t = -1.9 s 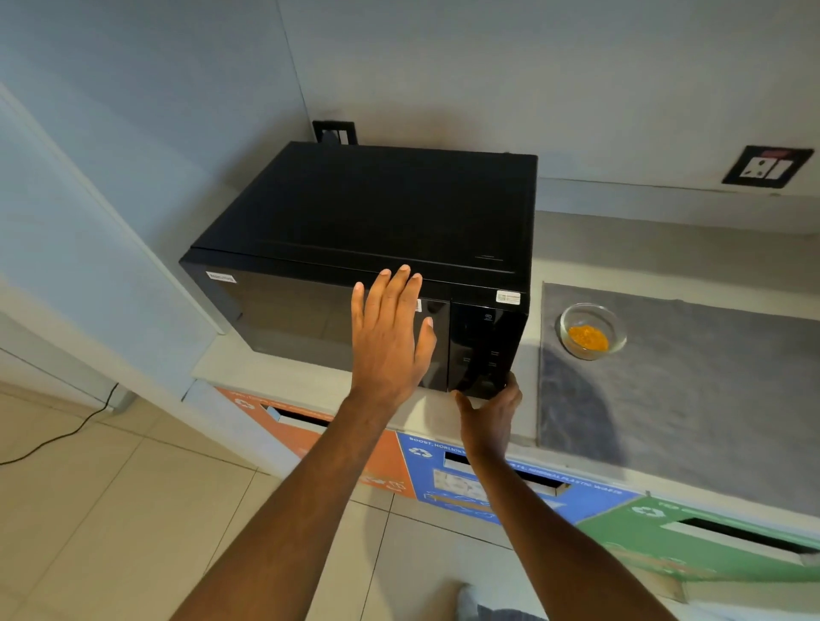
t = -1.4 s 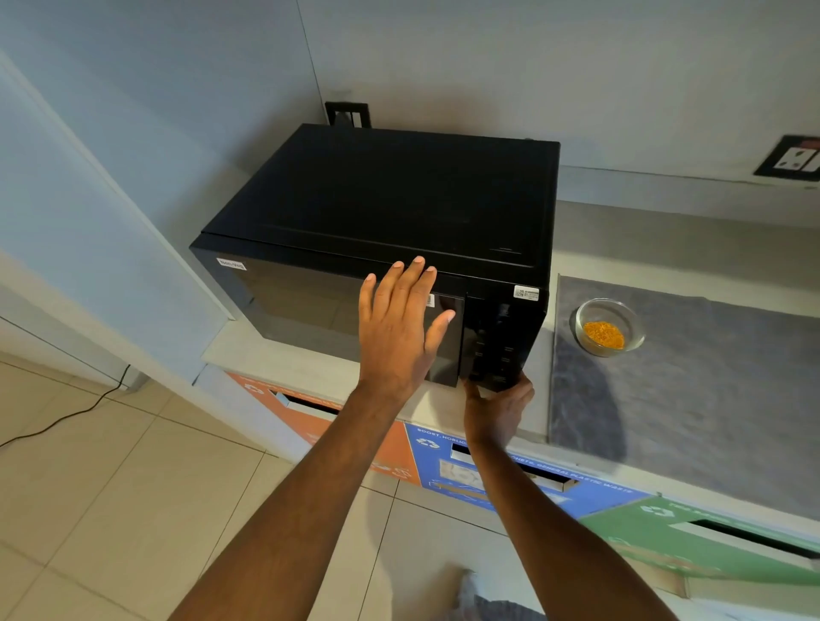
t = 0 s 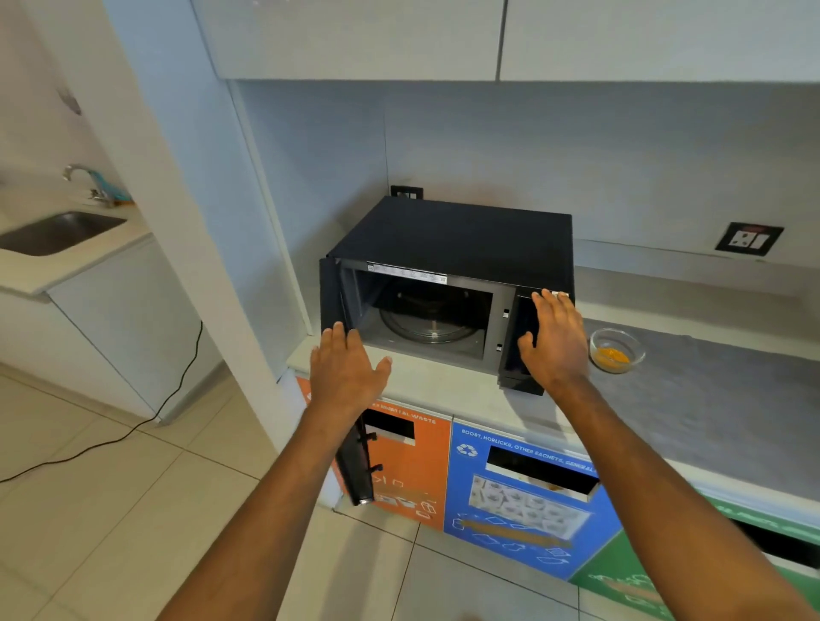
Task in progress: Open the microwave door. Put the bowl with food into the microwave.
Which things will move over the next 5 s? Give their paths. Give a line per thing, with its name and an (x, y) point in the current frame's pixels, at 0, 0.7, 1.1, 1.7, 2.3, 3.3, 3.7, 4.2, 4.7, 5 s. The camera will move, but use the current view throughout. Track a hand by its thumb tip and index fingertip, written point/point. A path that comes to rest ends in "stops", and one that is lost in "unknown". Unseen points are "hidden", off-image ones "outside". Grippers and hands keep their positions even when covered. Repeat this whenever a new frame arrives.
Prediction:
black microwave door: (343, 380) (298, 377) (290, 376) stops
small glass bowl with orange food: (615, 351) (615, 351) (615, 351) (615, 351) (618, 347) (626, 376) (576, 425) (453, 388) (429, 318) (426, 306)
left hand: (386, 353)/(352, 324) (339, 362)/(310, 334) (403, 379)/(385, 346) (563, 389)/(557, 388) (612, 345)/(606, 341) (611, 378)/(604, 362) (557, 425)/(550, 407) (436, 393)/(433, 381) (416, 321)/(415, 314) (413, 306)/(412, 301)
right hand: (527, 334)/(541, 296) (525, 336)/(540, 296) (536, 361)/(553, 324) (626, 384)/(629, 383) (638, 361)/(635, 354) (644, 386)/(642, 391) (593, 438)/(595, 441) (472, 393)/(476, 393) (447, 320)/(450, 318) (444, 307)/(443, 303)

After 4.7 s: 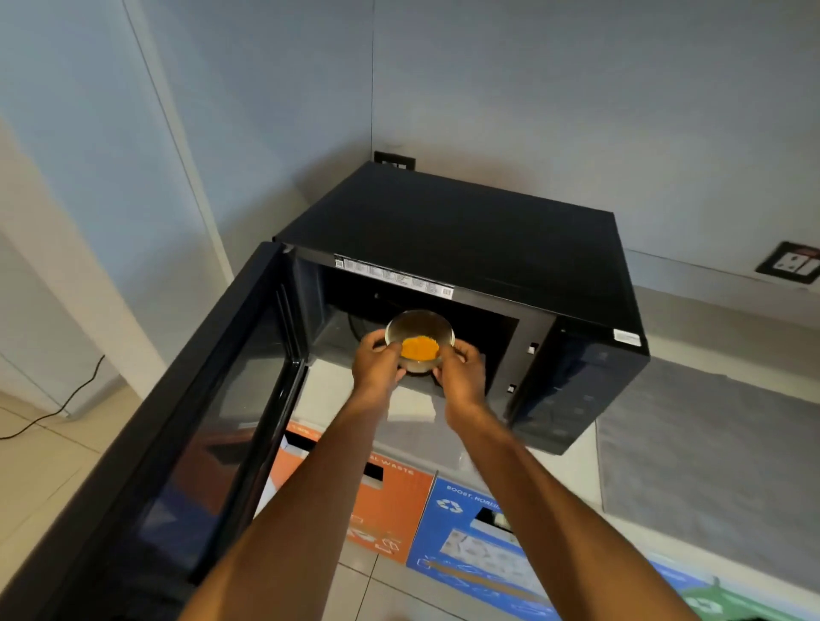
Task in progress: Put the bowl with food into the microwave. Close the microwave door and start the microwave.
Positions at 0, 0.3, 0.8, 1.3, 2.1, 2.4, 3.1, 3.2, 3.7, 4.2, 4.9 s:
black microwave door: (199, 442) (199, 442) (199, 442) (199, 442) (199, 442) (199, 442) (224, 430) (242, 433) (368, 392) (392, 346) (394, 340)
small glass bowl with orange food: (419, 342) (415, 323) (412, 308) (412, 309) (416, 311) (416, 311) (416, 311) (416, 311) (416, 311) hidden hidden
left hand: (398, 343)/(398, 333) (395, 318)/(394, 312) (397, 306)/(399, 301) (403, 306)/(403, 309) (369, 394)/(360, 390) (365, 398)/(349, 376) (292, 385)/(232, 338) (312, 389)/(255, 341) (494, 401)/(469, 352) (531, 365)/(521, 306) (532, 355)/(524, 296)
right hand: (442, 343)/(445, 340) (438, 324)/(437, 317) (436, 307)/(433, 306) (436, 305)/(432, 308) (436, 413)/(445, 411) (480, 411)/(488, 396) (556, 357)/(581, 321) (560, 357)/(584, 321) (579, 354)/(594, 321) (564, 356)/(593, 318) (563, 345)/(588, 320)

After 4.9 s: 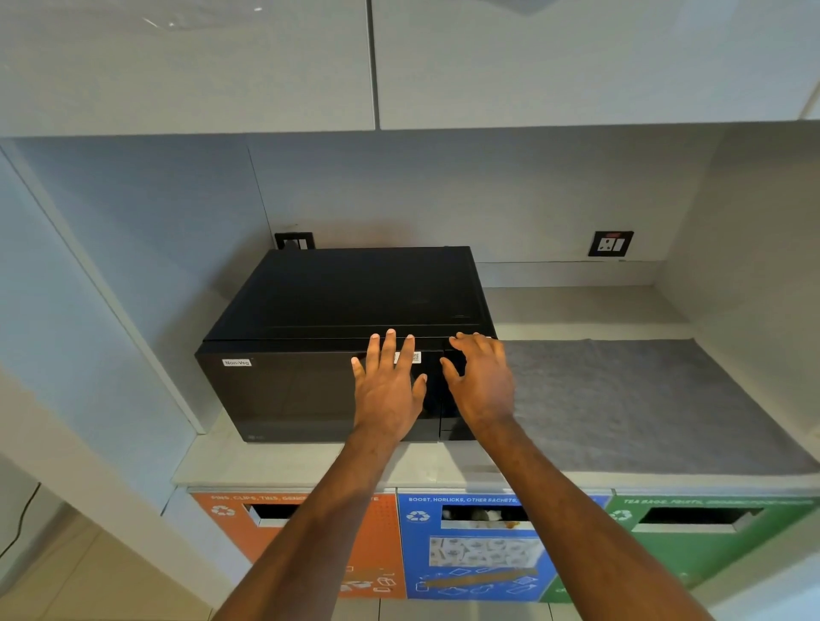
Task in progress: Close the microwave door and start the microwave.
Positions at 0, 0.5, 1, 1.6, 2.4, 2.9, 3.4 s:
left hand: (424, 373)/(408, 333) (423, 430)/(405, 383) (443, 494)/(424, 446) (474, 515)/(451, 463) (505, 292)/(479, 226) (562, 48)/outside outside
right hand: (444, 359)/(457, 336) (468, 419)/(487, 378) (508, 493)/(525, 451) (536, 516)/(548, 470) (628, 284)/(662, 226) (791, 11)/outside outside

